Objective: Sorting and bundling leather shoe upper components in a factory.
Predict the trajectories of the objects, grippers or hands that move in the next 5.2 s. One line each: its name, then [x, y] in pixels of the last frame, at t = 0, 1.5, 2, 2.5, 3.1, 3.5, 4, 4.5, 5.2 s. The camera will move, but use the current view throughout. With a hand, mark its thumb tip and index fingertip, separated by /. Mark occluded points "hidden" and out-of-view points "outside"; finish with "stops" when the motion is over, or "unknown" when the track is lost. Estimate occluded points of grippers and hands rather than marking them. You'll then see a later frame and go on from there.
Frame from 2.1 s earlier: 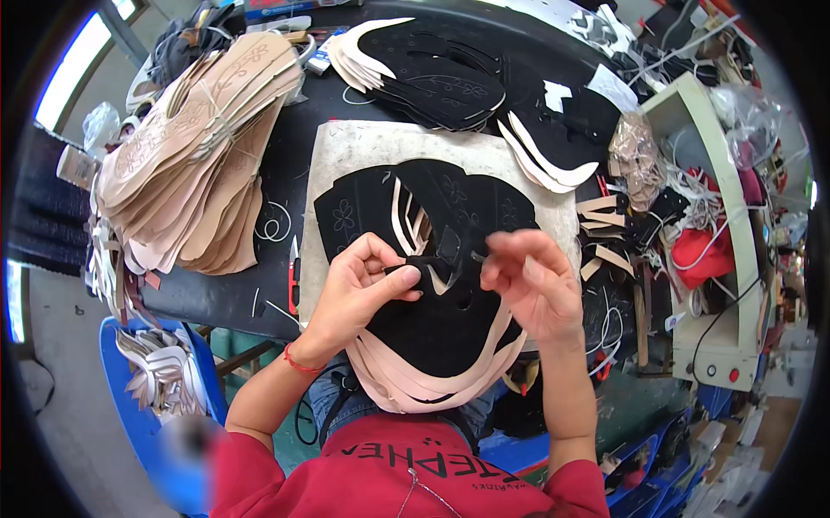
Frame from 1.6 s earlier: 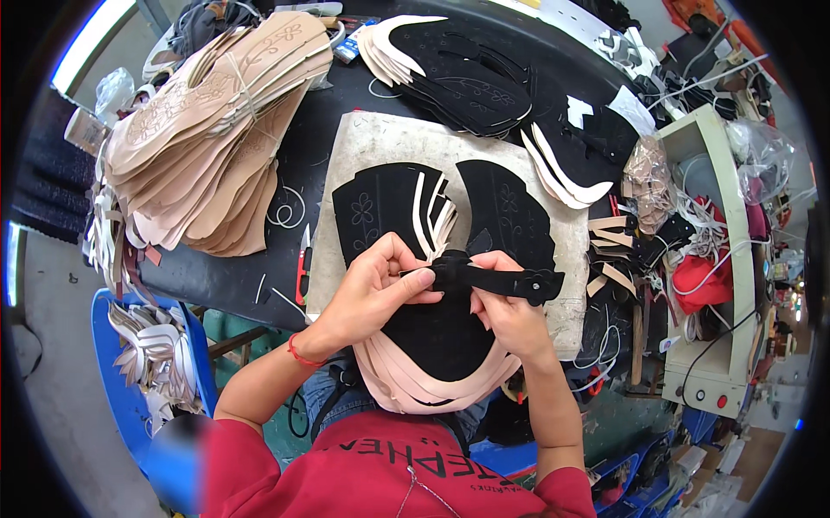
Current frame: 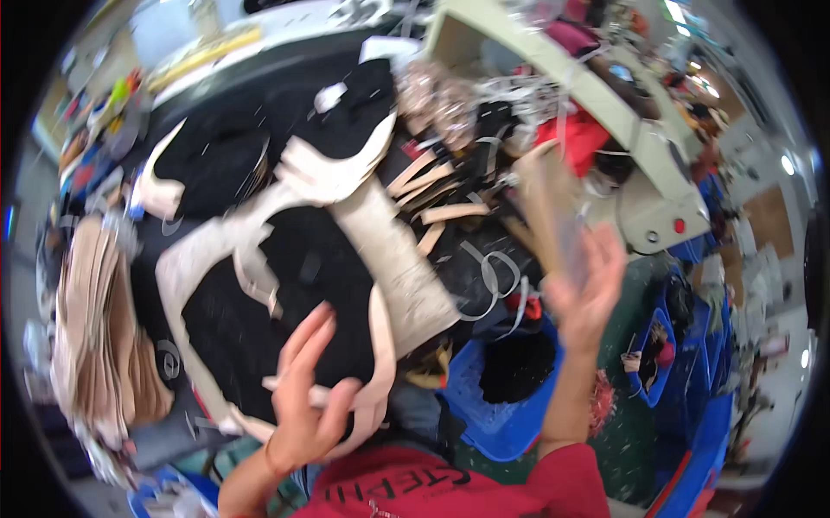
smartphone in tan case: [552, 214] [436, 326] [549, 450] outside outside stops
black shoe upper with pink trim: [305, 317] [305, 317] [305, 317] [305, 317] [305, 317] [305, 317] [324, 381] [316, 385] [309, 397]
black strap with flower end: hidden hidden hidden hidden hidden [300, 214] [316, 323] [303, 397] [289, 343]
left hand: [348, 385]/[324, 322] [368, 342]/[358, 279] [400, 486]/[454, 463] outside [360, 364]/[343, 312] [269, 308]/[258, 279] [282, 351]/[282, 316] [287, 398]/[288, 392] [276, 353]/[279, 337]
right hand: [561, 265]/[614, 219] [476, 358]/[411, 308] [460, 421]/[440, 406] [422, 251]/[419, 236] [463, 202]/[452, 192] [332, 226]/[317, 208] [335, 324]/[338, 297] [318, 407]/[324, 401] [306, 347]/[303, 346]

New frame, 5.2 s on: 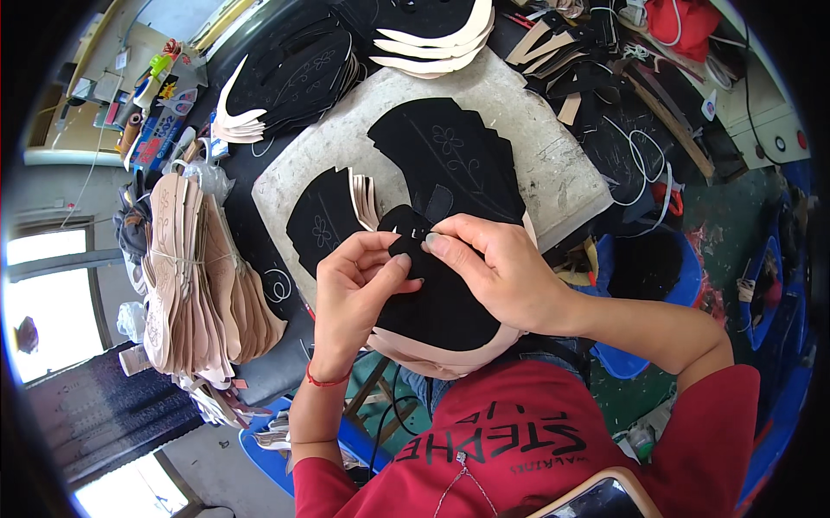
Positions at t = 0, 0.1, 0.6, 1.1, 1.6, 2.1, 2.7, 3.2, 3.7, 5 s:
black strap with flower end: [418, 241] [417, 241] [439, 242] [430, 237] [440, 243] [456, 233] [457, 233] [443, 242] [428, 261] [417, 243]
right hand: [439, 242]/[434, 244] [435, 240]/[432, 243] [414, 254]/[423, 253] [410, 255]/[421, 252] [413, 266]/[426, 266] [425, 260]/[441, 260] [431, 251]/[433, 238] [419, 263]/[431, 262] [434, 270]/[437, 248] [430, 249]/[440, 235]

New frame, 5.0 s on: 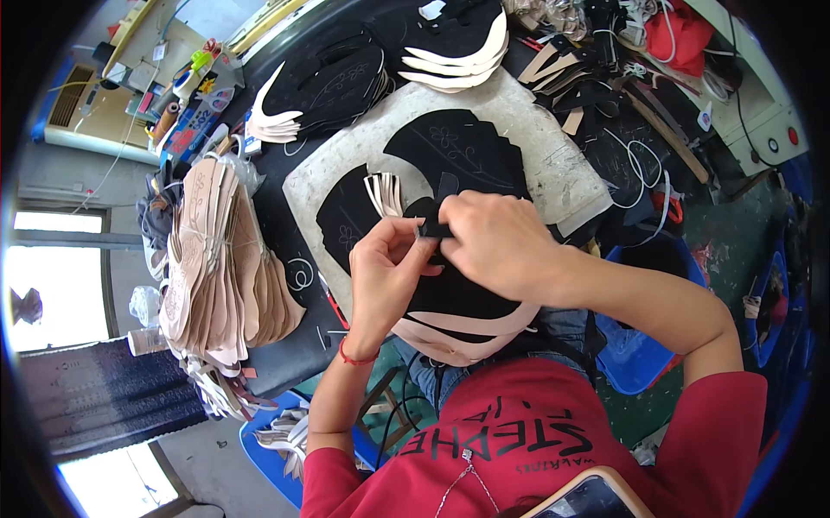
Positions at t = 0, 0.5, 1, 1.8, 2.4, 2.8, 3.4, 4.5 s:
black strap with flower end: [436, 231] [451, 206] [435, 205] [442, 235] [431, 222] [429, 226] [422, 238] [431, 205]
left hand: [428, 241]/[426, 226] [419, 236]/[420, 225] [412, 243]/[413, 238] [423, 249]/[426, 236] [404, 240]/[413, 220] [401, 233]/[416, 217] [408, 229]/[421, 222] [391, 233]/[387, 232]
right hand: [448, 235]/[457, 224] [427, 237]/[442, 240] [447, 208]/[468, 230] [453, 236]/[455, 229] [435, 238]/[438, 224] [443, 228]/[444, 213] [439, 238]/[441, 225] [453, 203]/[425, 203]

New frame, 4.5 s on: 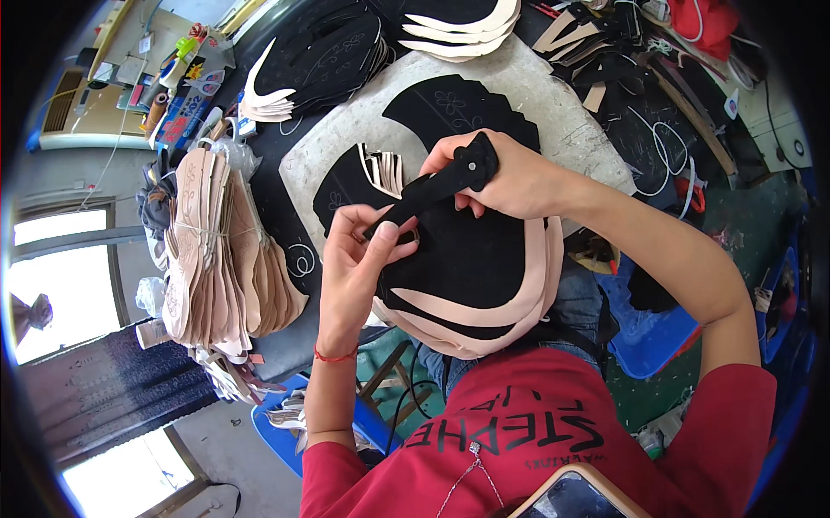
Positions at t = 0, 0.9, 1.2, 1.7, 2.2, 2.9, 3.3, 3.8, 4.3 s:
black shoe upper with pink trim: [467, 265] [450, 259] [450, 258] [435, 233] [457, 15] hidden hidden hidden hidden
black shoe upper with pink trim: hidden hidden hidden hidden [476, 274] [476, 274] [462, 292] [469, 286] [459, 290]
black strap with flower end: [434, 189] [429, 188] [429, 188] [434, 79] hidden hidden hidden hidden hidden
black strap with flower end: hidden hidden hidden hidden hidden [524, 94] [489, 145] [440, 216] [429, 232]
left hand: [391, 222]/[386, 220] [383, 210]/[383, 197] [382, 208]/[385, 199] [371, 215]/[273, 196] [463, 280]/[439, 220] [430, 248]/[412, 202] [419, 228]/[432, 243] [433, 244]/[412, 198] [413, 233]/[419, 216]
right hand: [458, 187]/[428, 188] [417, 197]/[433, 188] [421, 194]/[437, 181] [390, 149]/[407, 133] outside [541, 107]/[532, 77] [455, 246]/[457, 229] [447, 217]/[456, 222] [448, 228]/[446, 229]

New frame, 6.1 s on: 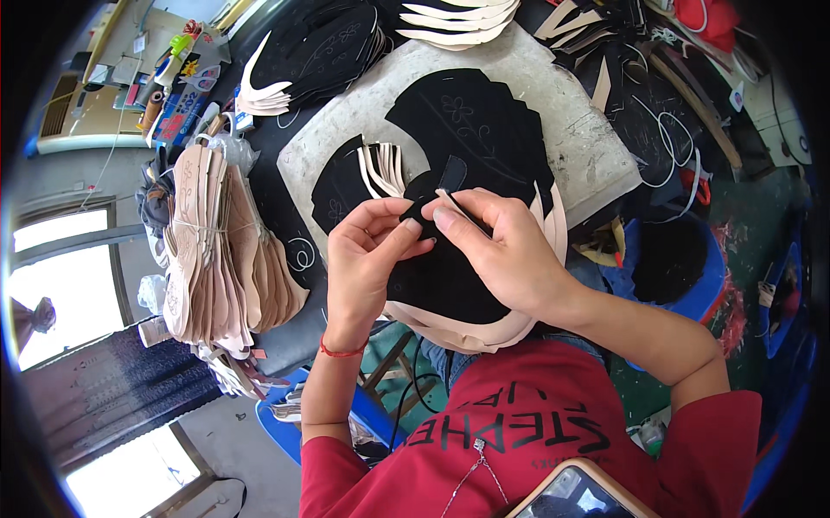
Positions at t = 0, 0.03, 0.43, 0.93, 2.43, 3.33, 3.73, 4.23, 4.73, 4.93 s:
black shoe upper with pink trim: [456, 282] [456, 283] [459, 285] [461, 285] [460, 286] [472, 222] [462, 277] [465, 276] [462, 281] [466, 275]
black strap with flower end: [462, 211] [463, 210] [453, 198] [462, 203] [461, 204] [461, 191] [460, 184] [465, 204] [419, 216] [423, 215]
left hand: [413, 222]/[410, 204] [414, 223]/[411, 204] [413, 218]/[413, 202] [424, 222]/[424, 207] [422, 227]/[427, 208] [412, 210]/[413, 196] [414, 218]/[414, 202] [412, 216]/[416, 204] [414, 217]/[419, 201] [413, 220]/[421, 198]
right hand: [443, 216]/[439, 212] [440, 215]/[437, 212] [424, 225]/[439, 224] [432, 228]/[448, 235] [429, 230]/[441, 235] [398, 279]/[411, 273] [468, 200]/[478, 185] [457, 219]/[458, 199] [448, 208]/[443, 200] [441, 212]/[439, 198]

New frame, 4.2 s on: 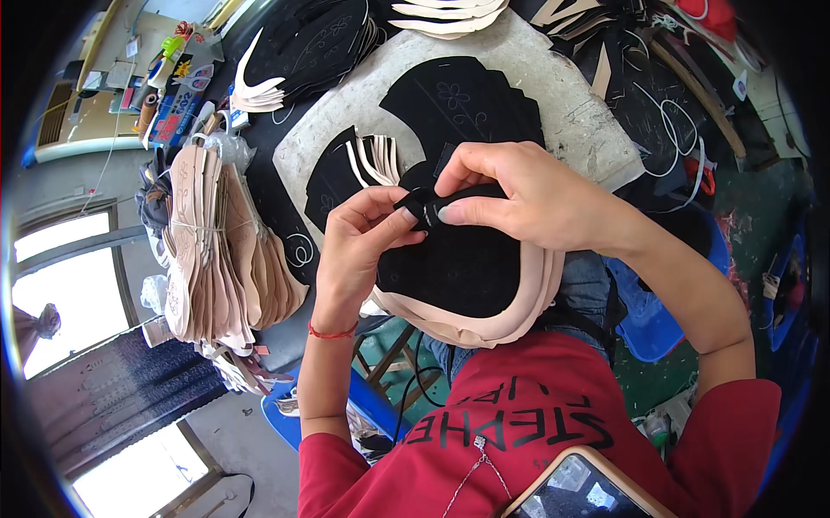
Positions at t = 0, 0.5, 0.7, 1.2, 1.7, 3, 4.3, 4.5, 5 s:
black shoe upper with pink trim: [463, 269] [460, 274] [464, 268] [463, 270] [463, 272] [459, 256] [461, 264] [461, 265] [443, 256]
black strap with flower end: [460, 196] [415, 208] [419, 208] [420, 210] [423, 209] [410, 203] [397, 235] [464, 199] [424, 155]
left hand: [408, 209]/[412, 197] [410, 210]/[415, 194] [409, 212]/[417, 190] [404, 206]/[417, 184] [406, 201]/[419, 185] outside [386, 221]/[384, 220] [394, 220]/[394, 223] [361, 229]/[359, 218]
right hand: [452, 212]/[453, 191] [443, 200]/[439, 192] [436, 204]/[434, 190] [445, 192]/[431, 182] [444, 202]/[428, 193] [433, 196]/[426, 179] [417, 208]/[398, 190] [421, 205]/[403, 206] [428, 123]/[418, 120]

